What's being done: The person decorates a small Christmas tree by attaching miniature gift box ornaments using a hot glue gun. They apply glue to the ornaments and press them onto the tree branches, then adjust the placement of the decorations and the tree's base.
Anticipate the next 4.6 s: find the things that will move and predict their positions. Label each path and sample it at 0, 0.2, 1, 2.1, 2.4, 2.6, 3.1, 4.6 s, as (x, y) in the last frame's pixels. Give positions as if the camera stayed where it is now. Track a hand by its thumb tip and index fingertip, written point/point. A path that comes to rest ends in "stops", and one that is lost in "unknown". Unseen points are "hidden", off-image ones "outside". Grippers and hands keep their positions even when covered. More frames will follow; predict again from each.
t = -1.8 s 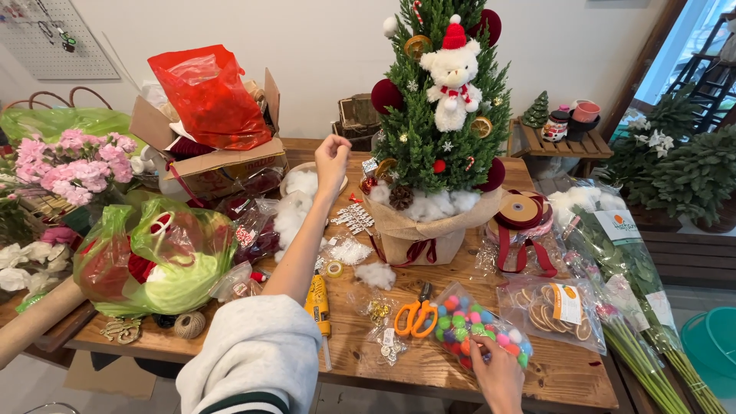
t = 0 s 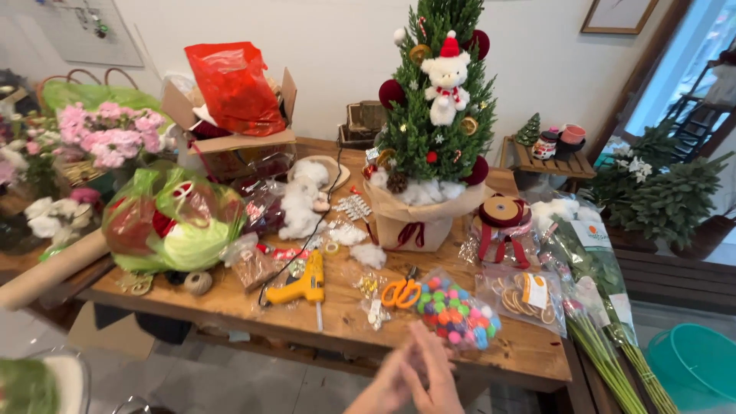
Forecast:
left hand: (413, 340)/(423, 331) (464, 383)/(473, 376) (465, 381)/(480, 389) (447, 384)/(434, 392) (410, 351)/(396, 360) (363, 311)/(353, 319) (286, 209)/(301, 216) (299, 240)/(300, 242)
right hand: (409, 358)/(416, 321) (449, 391)/(436, 367) outside/(478, 392) outside/(462, 386) (454, 371)/(442, 358) (437, 328)/(425, 310) (442, 229)/(433, 228) (430, 226)/(424, 223)

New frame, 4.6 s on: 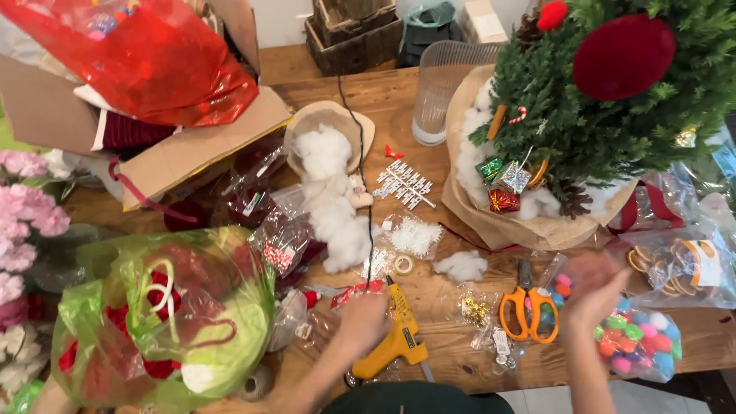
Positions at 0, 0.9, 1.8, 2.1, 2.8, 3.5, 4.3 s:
yellow hot glue gun: (401, 330) (408, 288) (353, 257) (345, 256) (348, 260) (348, 258) (374, 253)
green miniature gift box: (491, 169) (491, 169) (491, 169) (491, 169) (484, 170) (477, 181) (474, 207)
red miniature gift box: (504, 200) (504, 200) (471, 215) (409, 311) stops
silver miniature gift box: (515, 177) (515, 177) (471, 250) (428, 305) stops
left hand: (386, 310)/(386, 310) (404, 344)/(412, 298) (363, 304)/(382, 280) (366, 295)/(375, 272) (365, 305)/(376, 280) (367, 294)/(386, 261) (377, 304)/(390, 292)
right hand: (624, 271)/(594, 254) (490, 297)/(491, 284) (466, 264)/(483, 247) (423, 311)/(435, 290) (481, 185)/(497, 160) (467, 193)/(478, 158) (481, 217)/(483, 216)

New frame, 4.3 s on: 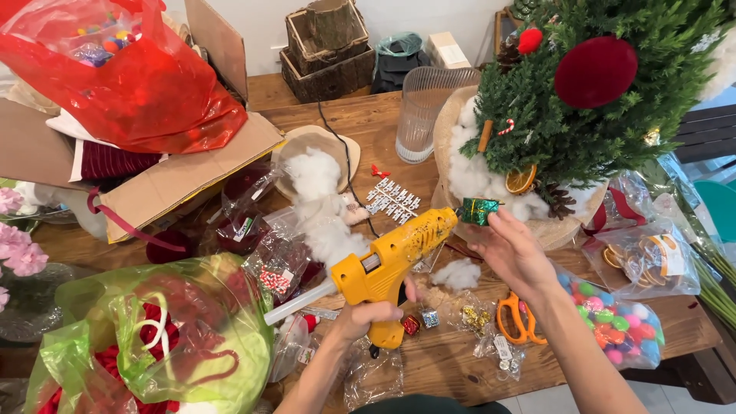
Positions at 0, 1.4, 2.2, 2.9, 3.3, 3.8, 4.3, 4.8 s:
yellow hot glue gun: (385, 265) (365, 265) (368, 271) (372, 256) (427, 184) (447, 171) stops
green miniature gift box: (478, 212) (482, 169) (479, 168) (480, 168) (480, 168) (481, 174) (482, 173) (482, 168)
left hand: (399, 313)/(409, 300) (386, 315)/(391, 303) (386, 321)/(392, 312) (388, 305)/(393, 294) (431, 240)/(436, 232) (449, 222)/(448, 212) (446, 221)/(446, 209) (439, 224)/(441, 211)
right hand: (487, 221)/(489, 219) (483, 193)/(491, 162) (491, 173)/(481, 158) (484, 199)/(484, 185) (481, 182)/(497, 175) (476, 184)/(489, 174) (476, 184)/(487, 174) (481, 179)/(491, 174)

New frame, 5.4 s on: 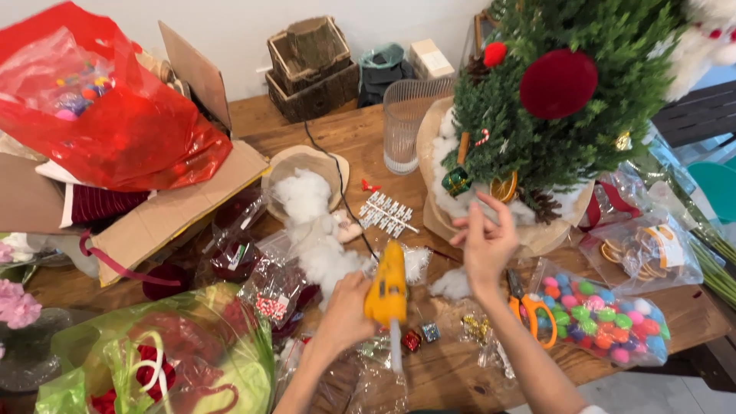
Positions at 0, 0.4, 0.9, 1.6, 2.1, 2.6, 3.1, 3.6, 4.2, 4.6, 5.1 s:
yellow hot glue gun: (390, 290) (400, 332) (388, 343) stops
red miniature gift box: (411, 340) (411, 340) (411, 340) (411, 340) (411, 340) (411, 340) (411, 340) (411, 340) (411, 340) (413, 344) (435, 342)
silver miniature gift box: (430, 332) (430, 332) (430, 332) (430, 332) (430, 332) (430, 332) (430, 332) (430, 332) (430, 332) (430, 335) (427, 347)
left hand: (380, 323)/(382, 305) (383, 356)/(384, 324) (403, 277)/(402, 260) (457, 199)/(449, 187) (460, 195)/(454, 181) (461, 194)/(456, 179) (459, 193)/(456, 178) (463, 198)/(454, 181) (371, 317)/(374, 299) (366, 363)/(379, 328) (418, 364)/(439, 330)
right hand: (471, 207)/(474, 195) (519, 227)/(513, 222) (502, 214)/(500, 206) (482, 187)/(475, 167) (489, 196)/(478, 178) (478, 201)/(474, 173) (479, 199)/(471, 173) (505, 214)/(493, 188) (437, 356)/(431, 333) (417, 358)/(416, 340) (432, 356)/(439, 332)

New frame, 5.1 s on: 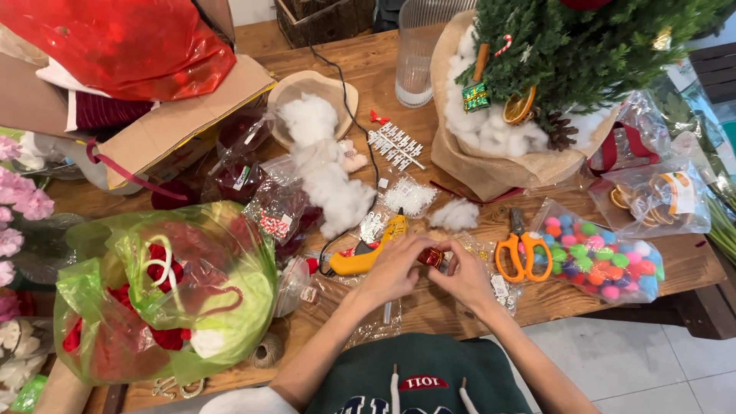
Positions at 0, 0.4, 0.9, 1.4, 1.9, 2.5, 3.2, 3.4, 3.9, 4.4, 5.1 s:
red miniature gift box: (431, 258) (426, 255) (439, 214) (481, 147) (483, 127) (469, 194) (493, 205) (498, 200) (471, 202) (469, 203) (479, 184)
silver miniature gift box: (422, 265) (418, 274) (414, 284) stops
left hand: (413, 273)/(436, 243) (425, 273)/(428, 245) (439, 231)/(432, 202) (482, 166)/(469, 144) (478, 145)/(474, 123) (461, 208)/(467, 189) (358, 282)/(368, 250) (370, 273)/(371, 247) (417, 260)/(397, 246) (411, 267)/(401, 268) (391, 270)/(390, 265)
right hand: (428, 271)/(436, 251) (426, 272)/(432, 247) (465, 235)/(457, 223) (482, 165)/(489, 135) (489, 166)/(492, 147) (458, 205)/(474, 173) (512, 207)/(488, 205) (517, 207)/(494, 205) (490, 203)/(477, 207) (486, 203)/(472, 206) (489, 190)/(486, 190)

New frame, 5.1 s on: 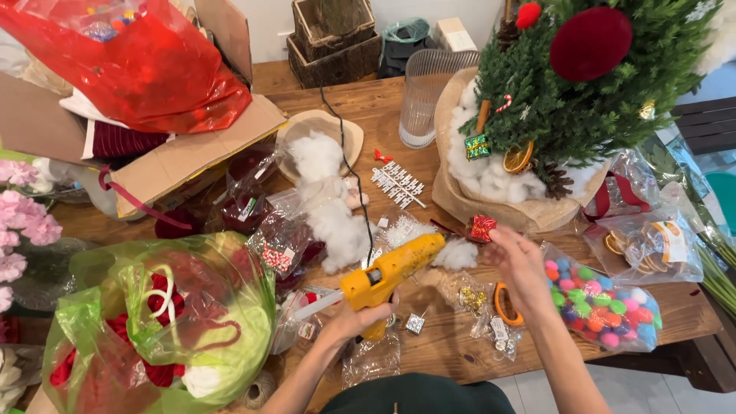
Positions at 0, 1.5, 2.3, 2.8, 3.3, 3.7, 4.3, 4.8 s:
yellow hot glue gun: (385, 276) (408, 248) (420, 228) (420, 225) (417, 225) (414, 230) (390, 300) (380, 305)
red miniature gift box: (483, 228) (481, 178) stops
left hand: (396, 309)/(394, 303) (430, 286)/(422, 276) (429, 268)/(426, 269) (436, 258)/(434, 264) (431, 264)/(431, 266) (429, 267)/(429, 265) (373, 311)/(378, 294) (365, 296)/(377, 274)
right hand: (492, 233)/(489, 233) (472, 205)/(474, 186) (479, 200)/(478, 182) (482, 198)/(475, 181) (483, 191)/(478, 181) (483, 186)/(478, 180) (480, 189)/(479, 178) (486, 198)/(488, 191)

